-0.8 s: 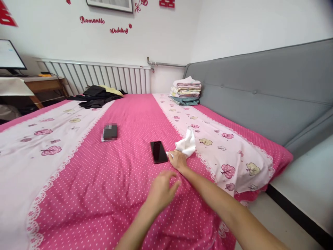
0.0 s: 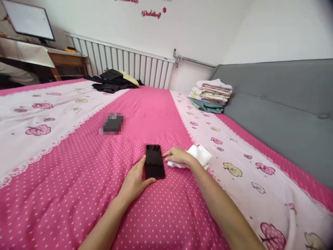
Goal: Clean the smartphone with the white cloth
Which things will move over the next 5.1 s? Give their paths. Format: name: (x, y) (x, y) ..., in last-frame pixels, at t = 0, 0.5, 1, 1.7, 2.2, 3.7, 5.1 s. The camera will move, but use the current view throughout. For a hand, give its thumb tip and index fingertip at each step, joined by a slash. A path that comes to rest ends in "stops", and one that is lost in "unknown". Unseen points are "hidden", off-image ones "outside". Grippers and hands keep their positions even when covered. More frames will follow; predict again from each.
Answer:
white cloth: (197, 157) (196, 156) (192, 156) (191, 155) (192, 156) (194, 160) (190, 161)
left hand: (151, 176)/(146, 157) (154, 176)/(145, 157) (155, 178)/(148, 158) (154, 177)/(147, 159) (154, 177)/(147, 159) (155, 182)/(149, 159) (155, 181)/(149, 159)
right hand: (167, 158)/(162, 156) (165, 139)/(164, 138) (158, 146)/(155, 144) (156, 147)/(154, 146) (158, 146)/(156, 147) (166, 176)/(163, 176) (161, 177)/(157, 179)

